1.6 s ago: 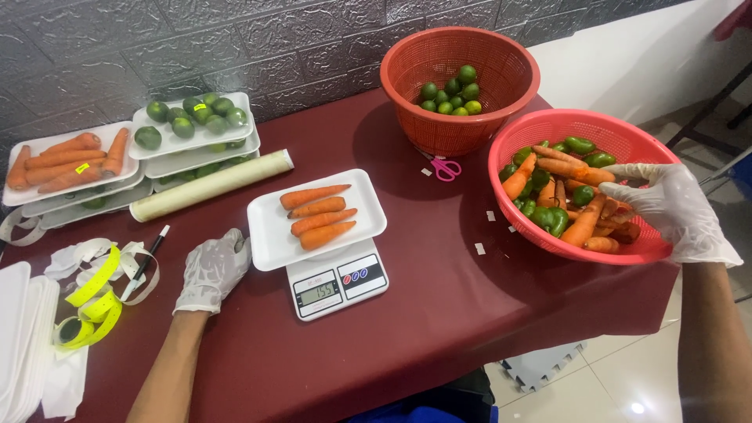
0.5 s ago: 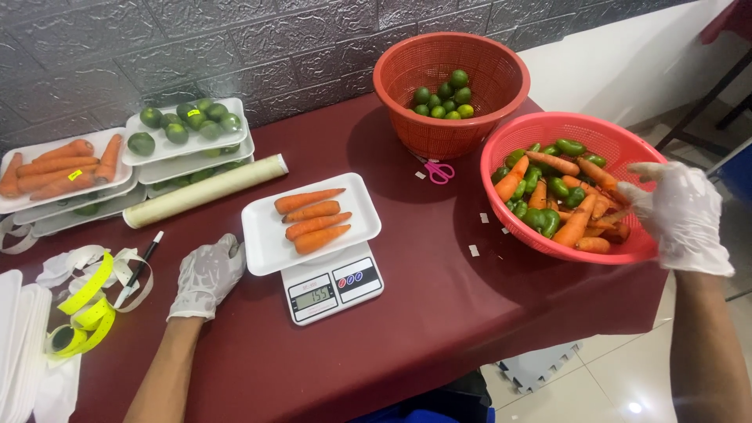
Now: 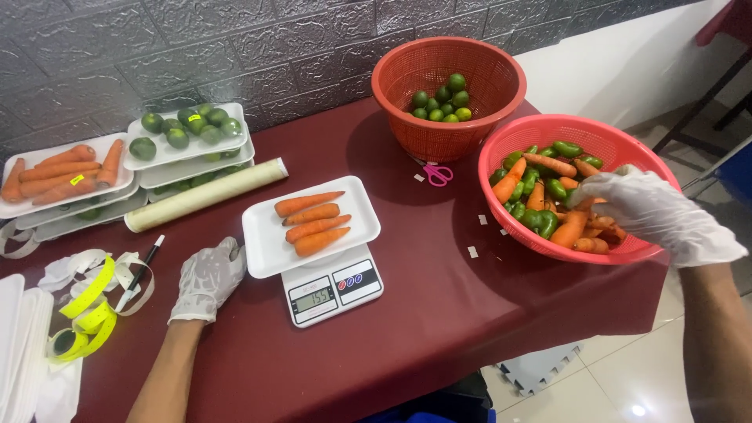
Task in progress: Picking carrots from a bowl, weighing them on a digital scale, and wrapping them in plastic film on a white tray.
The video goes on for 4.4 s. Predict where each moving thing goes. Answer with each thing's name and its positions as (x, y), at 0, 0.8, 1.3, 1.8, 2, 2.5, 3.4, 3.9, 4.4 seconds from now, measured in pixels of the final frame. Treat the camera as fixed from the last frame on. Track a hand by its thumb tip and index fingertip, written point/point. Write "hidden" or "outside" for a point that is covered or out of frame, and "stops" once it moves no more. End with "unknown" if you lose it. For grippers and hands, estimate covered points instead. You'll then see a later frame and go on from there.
large thick carrot: (570, 227) (559, 159) (458, 202) (390, 214) (377, 217) (393, 186) (334, 166) (340, 190) (338, 199)
left hand: (241, 249)/(224, 267) (240, 249)/(225, 267) (245, 248)/(234, 262) stops
right hand: (603, 212)/(573, 209) (584, 180)/(569, 210) (489, 197)/(489, 184) (424, 218)/(423, 202) (413, 218)/(411, 204) (423, 200)/(428, 182) (366, 182)/(375, 175) (368, 205)/(374, 200) (347, 228)/(370, 215)

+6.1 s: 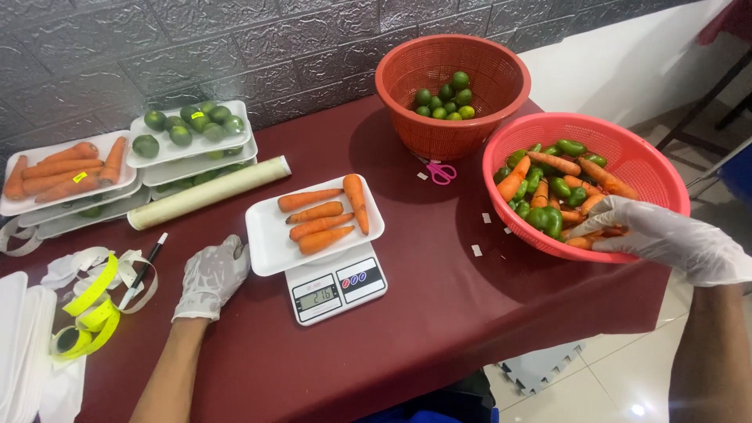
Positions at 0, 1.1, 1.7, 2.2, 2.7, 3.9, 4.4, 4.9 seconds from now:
medium tapered carrot: (583, 242) (477, 206) (290, 196) (278, 236) stops
left hand: (246, 247)/(229, 266) (248, 246)/(236, 262) (249, 245)/(240, 257) (248, 246)/(240, 256) (248, 244)/(241, 256) (247, 244)/(239, 256) (260, 231)/(247, 220) (273, 235)/(263, 214)
right hand: (595, 232)/(566, 220) (485, 194)/(465, 182) (274, 211)/(280, 191) (260, 232)/(269, 226) (342, 190)/(351, 175) (354, 169)/(359, 162) (357, 187)/(354, 176) (361, 190)/(363, 186)

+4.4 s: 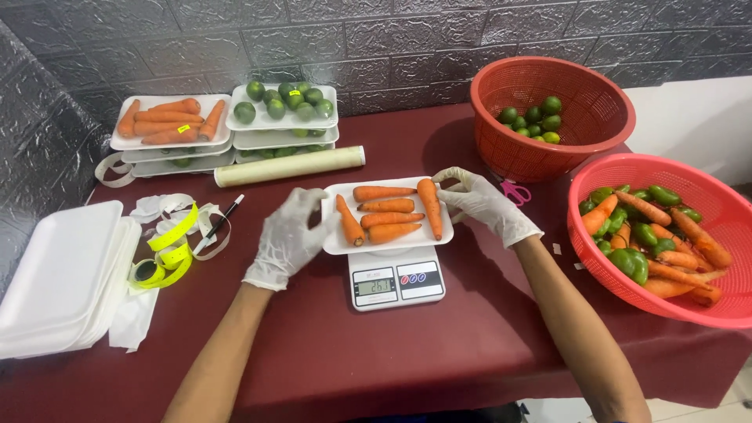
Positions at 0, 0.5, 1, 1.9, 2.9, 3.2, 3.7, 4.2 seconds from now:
large thick carrot: (430, 206) (430, 206) (430, 206) (411, 192) (384, 163) (377, 157) (368, 152) (366, 151)
medium tapered carrot: (349, 222) (349, 222) (349, 222) (324, 214) (299, 200) (292, 198) (285, 195) (282, 194)
white foam tray with unwrapped carrots: (387, 215) (387, 216) (383, 216) (365, 205) (340, 184) (334, 181) (326, 177) (323, 175)
white digital kitchen scale: (394, 262) (394, 262) (394, 262) (394, 262) (394, 262) (389, 247) stops
left hand: (337, 216)/(327, 203) (346, 222)/(340, 200) (325, 206)/(322, 200) (310, 196)/(324, 196) (278, 187)/(291, 188) (273, 183)/(285, 183) (265, 182)/(276, 180) (263, 182)/(274, 182)
right hand: (435, 194)/(431, 183) (435, 198)/(437, 194) (439, 197)/(438, 201) (433, 184)/(422, 183) (410, 245)/(422, 198) (404, 264)/(421, 182) (401, 284)/(406, 183) (397, 285)/(405, 200)

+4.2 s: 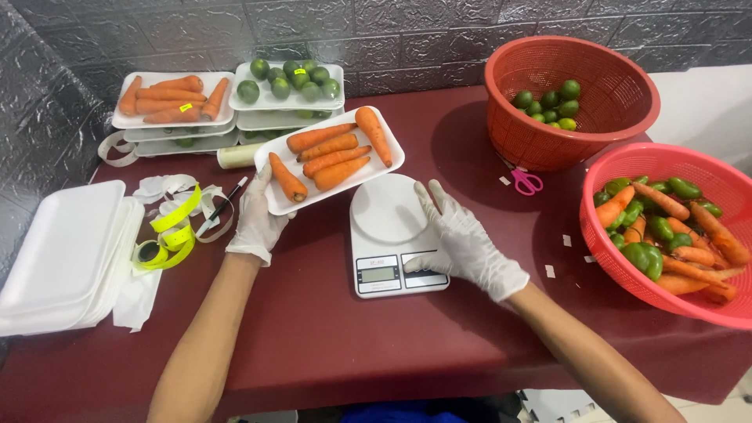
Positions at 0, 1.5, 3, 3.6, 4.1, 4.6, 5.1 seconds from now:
large thick carrot: (374, 134) (380, 142) (377, 198) stops
medium tapered carrot: (287, 177) (293, 182) (297, 202) (297, 230) stops
white foam tray with unwrapped carrots: (329, 159) (334, 164) (329, 200) (332, 220) stops
white digital kitchen scale: (395, 233) (442, 193) (441, 192) (441, 192) (441, 193) (448, 188) (450, 188)
left hand: (267, 164)/(279, 164) (272, 167)/(285, 169) (278, 183)/(282, 180) (277, 184)/(270, 214) (281, 190)/(274, 200) (282, 188)/(272, 193) (282, 186)/(270, 192)
right hand: (403, 274)/(413, 186) (531, 180)/(467, 172) (449, 249)/(453, 213) (413, 242)/(448, 179) (408, 240)/(446, 170) (414, 226)/(450, 165) (428, 202)/(459, 147)

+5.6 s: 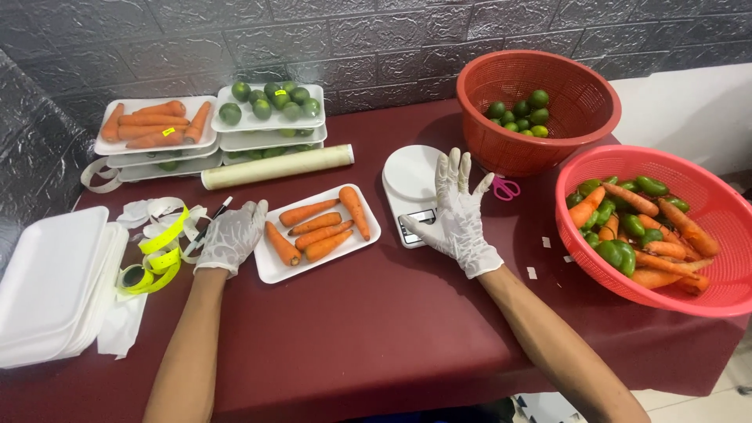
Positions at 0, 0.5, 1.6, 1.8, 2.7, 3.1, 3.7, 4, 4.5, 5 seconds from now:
large thick carrot: (355, 210) (355, 210) (355, 210) (355, 210) (358, 202) (353, 200) (344, 205) (360, 215) (374, 223) (374, 223)
medium tapered carrot: (282, 244) (282, 244) (282, 244) (282, 244) (313, 266) (330, 270) (355, 276) (375, 290) (395, 302) (395, 302)
white foam tray with unwrapped carrots: (316, 233) (316, 233) (316, 233) (316, 233) (331, 243) (339, 244) (353, 249) (373, 261) (389, 271) (389, 271)
white digital kitchen scale: (422, 194) (422, 195) (425, 193) (427, 189) (437, 163) (437, 163) (437, 163) (437, 163) (433, 164) (420, 146)
left hand: (265, 202)/(255, 211) (266, 202)/(255, 211) (268, 208)/(262, 206) (265, 211)/(262, 205) (274, 248)/(283, 247) (291, 236)/(295, 247) (310, 264)/(311, 271) (327, 276)/(328, 285) (341, 281)/(344, 292) (346, 272)/(342, 278)
right hand: (400, 220)/(442, 156) (411, 209)/(442, 153) (393, 239)/(417, 173) (397, 233)/(419, 169) (396, 208)/(398, 206) (390, 215)/(395, 206) (386, 223)/(384, 196) (402, 233)/(400, 203) (451, 219)/(446, 201) (432, 185)/(428, 175)

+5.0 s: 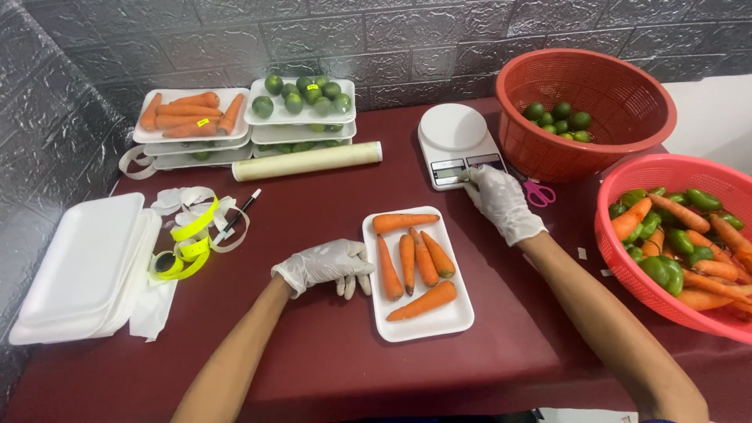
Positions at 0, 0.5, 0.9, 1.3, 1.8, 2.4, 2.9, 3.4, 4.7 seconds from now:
large thick carrot: (403, 222) (403, 222) (408, 219) (433, 210) (461, 206) stops
medium tapered carrot: (425, 302) (425, 302) (430, 299) (462, 286) (489, 288) stops
white foam tray with unwrapped carrots: (417, 273) (417, 273) (423, 270) (453, 255) (485, 247) stops
white digital kitchen scale: (459, 146) (433, 138) stops
roll of plastic film: (307, 161) (307, 161) (307, 161) (307, 161) (307, 161) (305, 160) (312, 158) (340, 143) (333, 154)
left hand: (372, 270)/(367, 276) (371, 271)/(369, 274) (378, 268)/(376, 271) (373, 247)/(374, 250) (313, 200)/(308, 181) (306, 182)/(301, 149) (319, 173)/(314, 135) (355, 177)/(334, 110) (364, 145)/(354, 101)
right hand: (461, 185)/(457, 175) (451, 181)/(450, 177) (451, 243)/(455, 224) (479, 232)/(482, 211) (520, 217)/(520, 194) (494, 194)/(502, 161) (412, 128)/(429, 93) (395, 112)/(416, 44) (368, 104)/(370, 115)

